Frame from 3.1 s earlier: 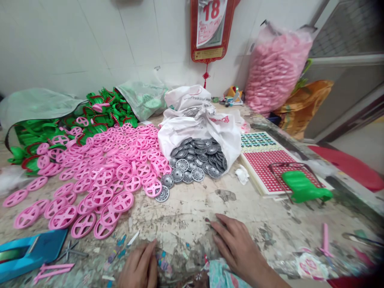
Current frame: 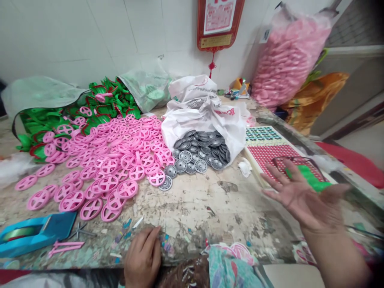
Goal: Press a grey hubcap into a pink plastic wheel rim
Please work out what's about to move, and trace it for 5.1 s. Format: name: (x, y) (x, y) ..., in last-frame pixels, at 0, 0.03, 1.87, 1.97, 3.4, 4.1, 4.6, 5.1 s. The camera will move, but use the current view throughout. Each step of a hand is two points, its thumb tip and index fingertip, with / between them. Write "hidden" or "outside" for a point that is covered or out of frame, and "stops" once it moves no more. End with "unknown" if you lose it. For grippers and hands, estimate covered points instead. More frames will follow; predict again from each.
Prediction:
pink plastic wheel rim: (127, 189) (127, 189) (127, 189) (127, 189) (127, 189) (127, 189) (125, 190) (164, 213)
left hand: (156, 237)/(159, 227) (155, 237)/(159, 227) (156, 238)/(159, 227) (155, 238)/(159, 227) (155, 238)/(160, 227) (152, 234)/(158, 225) (125, 199)/(125, 195) (163, 224)/(159, 207)

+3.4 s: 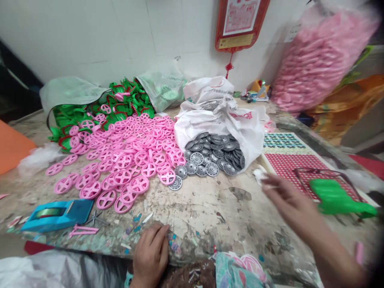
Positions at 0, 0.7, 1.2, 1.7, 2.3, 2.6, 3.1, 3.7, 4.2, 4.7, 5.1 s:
pink plastic wheel rim: (139, 186) (139, 186) (137, 185) (173, 213) (169, 220) (180, 221) (183, 224) (182, 233) (183, 231) (181, 229) (179, 231)
grey hubcap: (212, 170) (212, 170) (212, 170) (212, 170) (212, 169) (212, 169) (184, 224) (180, 234) (182, 230) (180, 229) (178, 231)
left hand: (163, 235)/(168, 226) (160, 232)/(167, 223) (137, 194)/(136, 190) (172, 223)/(169, 205) (172, 221)/(169, 214) (181, 220)/(180, 211) (181, 219)/(183, 213) (178, 224)/(181, 224) (188, 240)/(185, 215) (185, 240)/(182, 214) (186, 244)/(182, 216)

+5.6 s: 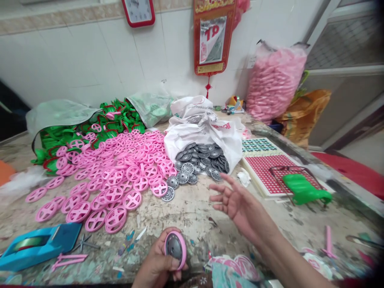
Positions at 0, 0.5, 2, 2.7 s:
pink plastic wheel rim: (176, 250) (177, 247) (177, 250) (176, 238)
grey hubcap: (174, 250) (176, 247) (176, 251) (174, 239)
left hand: (180, 263)/(180, 234) (174, 238)/(177, 231) (172, 241)/(174, 239) (170, 231)/(175, 231)
right hand: (228, 184)/(220, 176) (199, 222)/(195, 220) (239, 185)/(241, 172) (276, 171)/(289, 154)

